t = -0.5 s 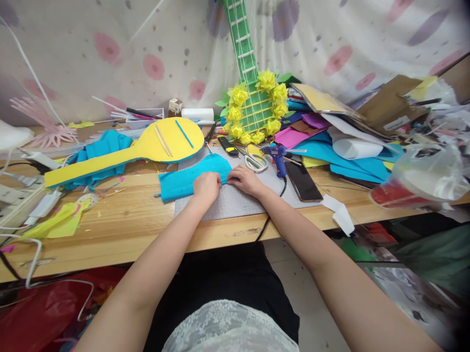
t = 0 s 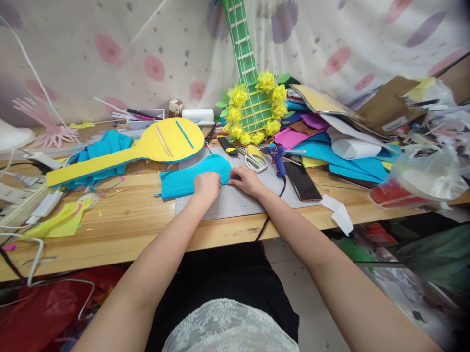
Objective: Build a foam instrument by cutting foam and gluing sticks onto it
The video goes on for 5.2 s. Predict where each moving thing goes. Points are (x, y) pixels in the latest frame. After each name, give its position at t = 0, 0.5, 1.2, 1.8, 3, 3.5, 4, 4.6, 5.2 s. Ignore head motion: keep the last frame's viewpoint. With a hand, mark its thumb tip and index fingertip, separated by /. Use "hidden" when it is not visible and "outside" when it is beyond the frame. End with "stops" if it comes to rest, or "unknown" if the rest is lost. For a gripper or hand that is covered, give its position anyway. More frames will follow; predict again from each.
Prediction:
blue crepe paper sheet: (193, 176) (193, 176) (193, 175) (193, 174) (192, 121) (196, 144) (211, 157) (221, 159) (221, 167)
left hand: (219, 184)/(218, 184) (219, 184)/(218, 187) (219, 184)/(218, 188) (218, 184)/(217, 184) (221, 148)/(215, 148) (206, 161)/(203, 160) (212, 172)/(214, 167) (211, 173)/(210, 171) (212, 175)/(210, 173)
right hand: (227, 183)/(230, 180) (227, 182)/(231, 180) (228, 182)/(227, 182) (228, 180)/(228, 181) (225, 160)/(226, 161) (208, 174)/(212, 174) (223, 152)/(209, 157) (220, 159)/(221, 156) (214, 151)/(220, 147)

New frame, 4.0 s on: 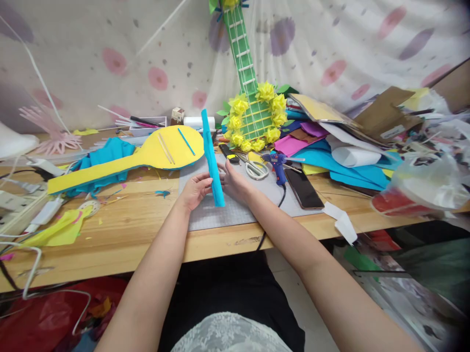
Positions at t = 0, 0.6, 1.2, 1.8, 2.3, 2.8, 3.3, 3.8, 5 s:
blue crepe paper sheet: (213, 164) (223, 166) (223, 175) (185, 154) (186, 163) (187, 163) (185, 163) (186, 165) (205, 171)
left hand: (214, 179)/(216, 174) (213, 180)/(211, 178) (214, 183)/(211, 180) (201, 170)/(197, 168) (197, 168)/(195, 172) (198, 170)/(195, 174) (197, 170)/(193, 174) (194, 169)/(192, 171) (208, 174)/(210, 173)
right hand: (225, 160)/(211, 165) (222, 166)/(223, 163) (216, 158)/(222, 154) (204, 178)/(205, 175) (210, 177)/(212, 178) (204, 177)/(201, 175) (203, 179)/(196, 175) (219, 167)/(213, 159) (208, 161)/(199, 171)

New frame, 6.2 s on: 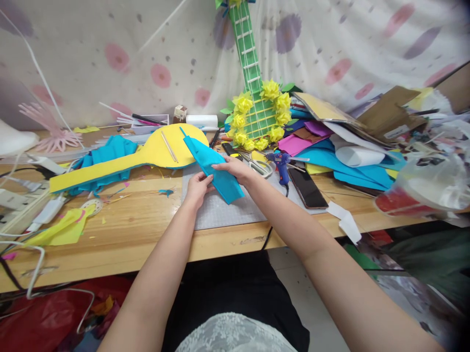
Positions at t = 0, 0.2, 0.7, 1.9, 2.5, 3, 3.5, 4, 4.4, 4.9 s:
blue crepe paper sheet: (214, 168) (214, 166) (215, 165) (215, 167) (211, 166) (199, 162) (188, 161) (182, 160) (182, 161) (175, 164)
left hand: (216, 174)/(214, 172) (216, 174)/(214, 172) (214, 173)/(211, 170) (212, 173)/(205, 173) (207, 170)/(201, 168) (201, 168)/(195, 169) (194, 165)/(189, 170) (186, 164)/(182, 166) (187, 163)/(182, 166) (190, 163)/(183, 165)

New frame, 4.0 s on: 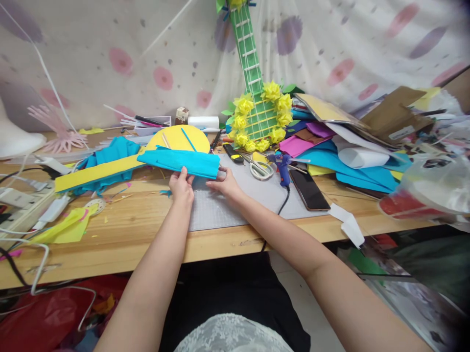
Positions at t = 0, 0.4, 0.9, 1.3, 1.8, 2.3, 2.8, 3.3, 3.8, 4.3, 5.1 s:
blue crepe paper sheet: (183, 161) (182, 162) (176, 165) (181, 165) (186, 165) stops
blue hot glue gun: (282, 162) (282, 162) (282, 162) (282, 162) (282, 162) (282, 162) (282, 163) (280, 160) (282, 155) (284, 140) (239, 170)
left hand: (186, 165)/(183, 167) (187, 164)/(183, 167) (190, 164)/(183, 166) (193, 165)/(188, 168) (194, 166)/(190, 169) (197, 168)/(192, 170) stops
right hand: (205, 184)/(218, 170) (212, 178)/(218, 170) (219, 178)/(219, 168) (211, 180)/(220, 172) (211, 180)/(222, 173) (211, 181)/(220, 174) (274, 176)/(280, 179) (274, 168)/(279, 169) (278, 162)/(282, 167) (278, 149)/(283, 152) (237, 179)/(244, 182)

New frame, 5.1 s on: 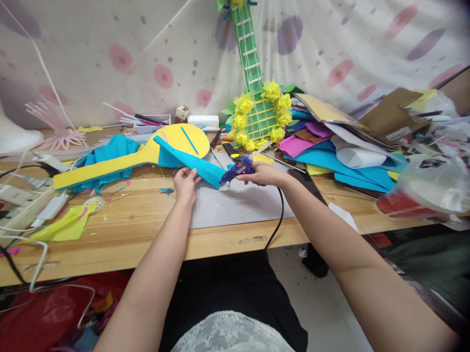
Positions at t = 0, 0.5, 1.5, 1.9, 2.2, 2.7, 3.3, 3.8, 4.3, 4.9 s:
blue hot glue gun: (239, 168) (236, 171) (232, 171) (226, 168) (221, 165) (216, 160) (210, 153) (203, 148) (205, 149) (197, 143)
right hand: (237, 178)/(244, 181) (233, 181)/(240, 183) (230, 181)/(234, 179) (224, 178)/(227, 175) (219, 175)/(223, 172) (214, 170)/(220, 168) (208, 163)/(211, 159) (200, 159)/(206, 158) (202, 160)/(208, 160) (194, 155)/(202, 153)

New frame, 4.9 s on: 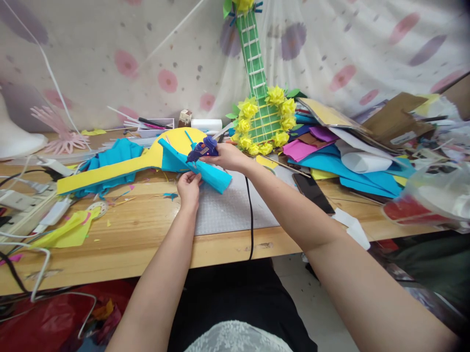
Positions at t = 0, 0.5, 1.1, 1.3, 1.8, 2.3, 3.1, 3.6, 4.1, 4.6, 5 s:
blue hot glue gun: (204, 149) (199, 140) (284, 152) (289, 162) (287, 163) (289, 168) stops
left hand: (201, 173)/(196, 173) (201, 172)/(196, 173) (200, 171)/(194, 173) (199, 171)/(194, 173) (199, 172)/(195, 172) (198, 173)/(194, 174) (199, 171)/(196, 171) (199, 170)/(195, 171) (199, 171)/(195, 174) (207, 171)/(204, 175) (210, 172)/(207, 175)
right hand: (200, 160)/(207, 157) (195, 148)/(200, 149) (274, 157)/(276, 161) (282, 166)/(285, 170) (278, 167)/(284, 171) (263, 184)/(272, 184) (221, 177)/(230, 171) stops

